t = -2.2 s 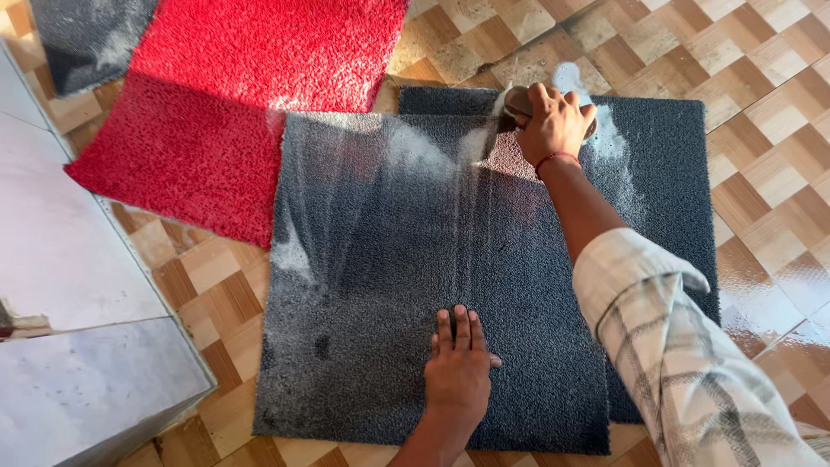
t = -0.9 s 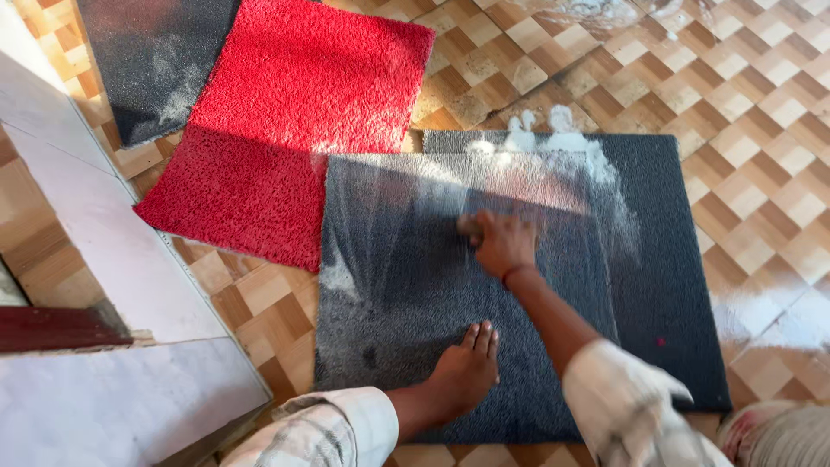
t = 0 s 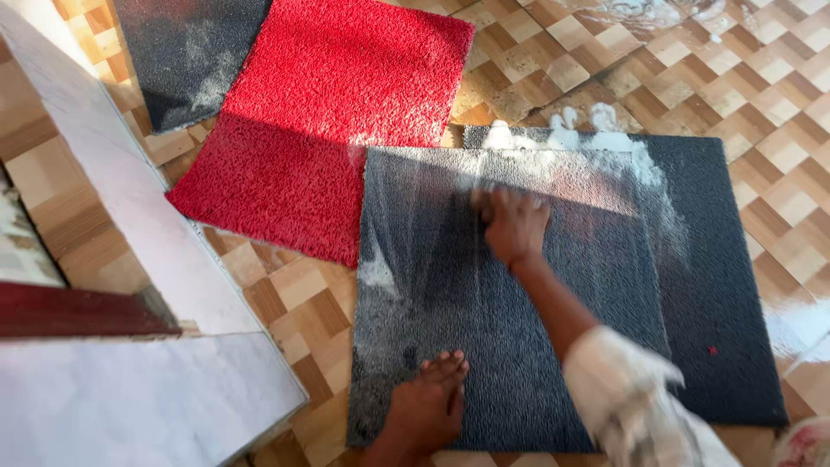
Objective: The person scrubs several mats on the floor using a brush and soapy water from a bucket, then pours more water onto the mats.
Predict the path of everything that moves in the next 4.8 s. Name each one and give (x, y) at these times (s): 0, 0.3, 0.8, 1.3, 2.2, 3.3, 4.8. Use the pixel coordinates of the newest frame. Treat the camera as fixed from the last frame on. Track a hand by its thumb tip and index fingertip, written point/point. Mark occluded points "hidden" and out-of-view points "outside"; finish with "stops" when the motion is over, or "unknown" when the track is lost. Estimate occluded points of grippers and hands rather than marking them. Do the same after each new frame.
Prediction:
scrub brush with white bristles: (508, 204) (478, 336) (481, 162) (427, 321) (405, 389) (425, 346) (446, 184)
left hand: (457, 394)/(463, 368) (430, 390)/(421, 363) (432, 395)/(428, 372) (396, 399)/(385, 377) (381, 432)/(373, 408) (406, 388)/(384, 350) (404, 372)/(390, 343)
right hand: (496, 216)/(496, 200) (475, 351)/(459, 343) (466, 173)/(466, 151) (413, 335)/(396, 326) (394, 397)/(373, 393) (408, 360)/(397, 346) (442, 197)/(432, 185)

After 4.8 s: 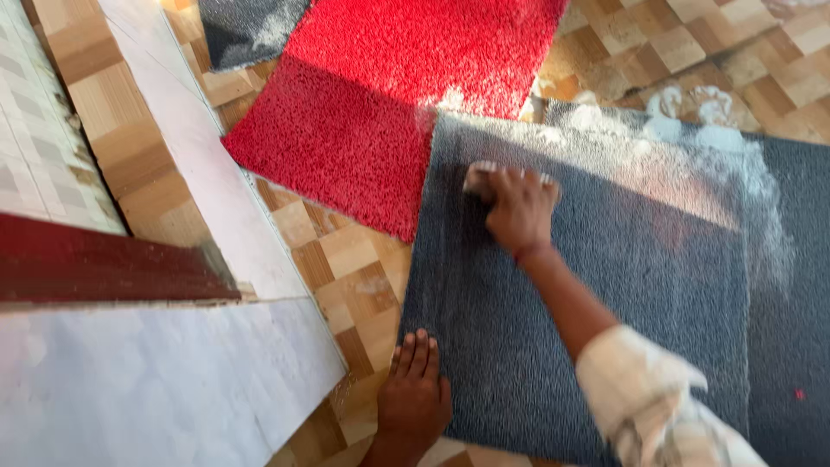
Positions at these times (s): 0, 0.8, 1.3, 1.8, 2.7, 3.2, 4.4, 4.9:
scrub brush with white bristles: (511, 183) (497, 355) (550, 121) (472, 347) (475, 325) (479, 126) (529, 117) (504, 371)
right hand: (503, 196)/(495, 182) (488, 372)/(477, 364) (523, 129)/(529, 111) (462, 367)/(447, 354) (468, 345)/(453, 331) (468, 143)/(457, 126) (508, 128)/(505, 107) (496, 390)/(479, 375)

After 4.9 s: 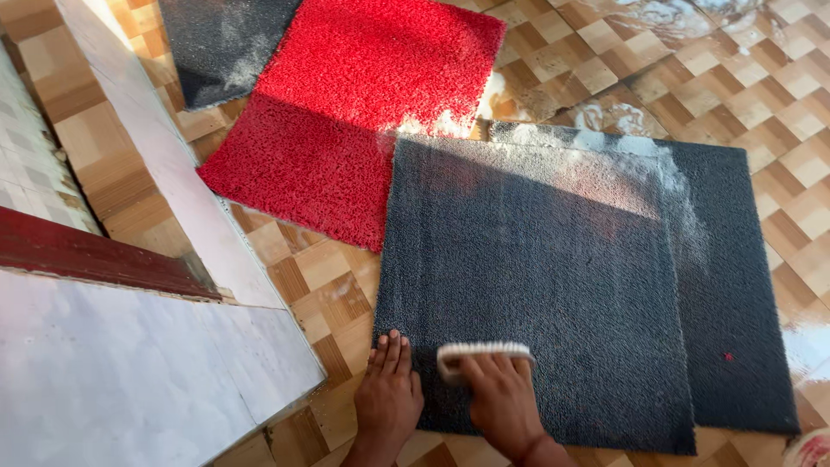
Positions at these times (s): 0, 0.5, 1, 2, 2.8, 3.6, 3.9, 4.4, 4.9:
scrub brush with white bristles: (485, 359) (511, 152) (504, 254) (534, 172) (561, 176) (517, 345) (526, 218) (524, 131) (507, 351)
left hand: (412, 369)/(401, 340) (413, 375)/(406, 341) (408, 369)/(401, 338) (403, 371)/(398, 339) (455, 343)/(430, 312) (455, 355)/(425, 316) (442, 348)/(432, 310) (465, 351)/(436, 320) (437, 346)/(431, 307)
right hand: (480, 378)/(463, 365) (498, 164)/(495, 152) (490, 272)/(489, 264) (514, 176)/(518, 167) (548, 185)/(548, 170) (512, 357)/(501, 346) (516, 231)/(511, 221) (508, 138)/(508, 124) (501, 365)/(490, 354)

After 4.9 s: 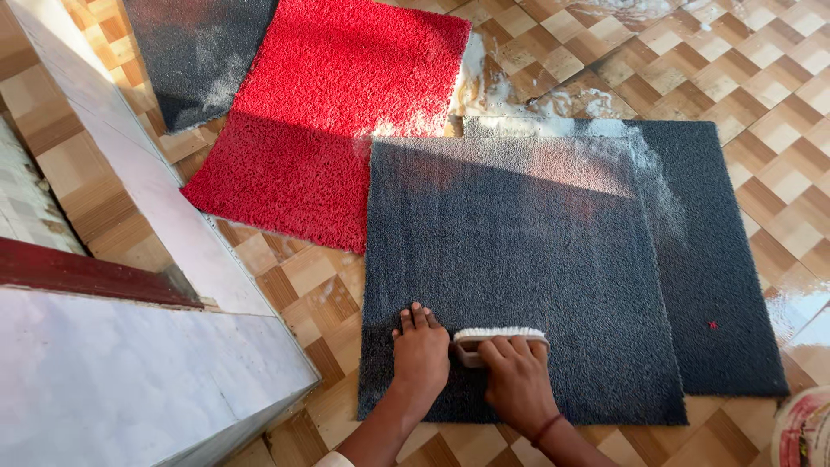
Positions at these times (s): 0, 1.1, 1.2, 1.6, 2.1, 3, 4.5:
scrub brush with white bristles: (499, 344) (487, 282) (492, 292) (493, 273) (496, 291) (494, 282) (543, 243)
left hand: (432, 346)/(423, 307) (449, 336)/(421, 302) (449, 336)/(420, 302) (442, 334)/(424, 299) (453, 338)/(422, 303) (445, 338)/(423, 302) (479, 370)/(455, 299)
right hand: (495, 358)/(483, 348) (465, 316)/(469, 297) (487, 324)/(475, 302) (484, 295)/(479, 279) (467, 302)/(484, 286) (479, 295)/(483, 281) (539, 257)/(534, 249)

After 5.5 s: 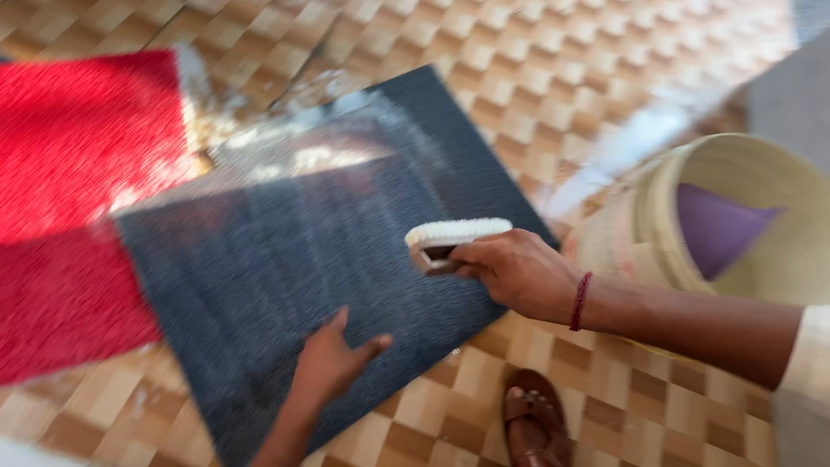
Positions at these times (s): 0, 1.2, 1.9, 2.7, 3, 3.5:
scrub brush with white bristles: (456, 244) (562, 214) (490, 230) (378, 299) (354, 311) (420, 298)
purple plastic mug: (720, 228) (646, 212) (760, 189) (489, 347) (461, 346) (519, 315)
left hand: (384, 349)/(324, 310) (569, 166)/(553, 175) (511, 188)/(483, 192) (409, 272)/(385, 256) (375, 279)/(353, 267) (466, 270)/(454, 265)
right hand: (461, 272)/(451, 260) (644, 229)/(674, 203) (746, 215)/(744, 196) (456, 337)/(428, 337) (429, 331)/(408, 342) (486, 277)/(482, 276)

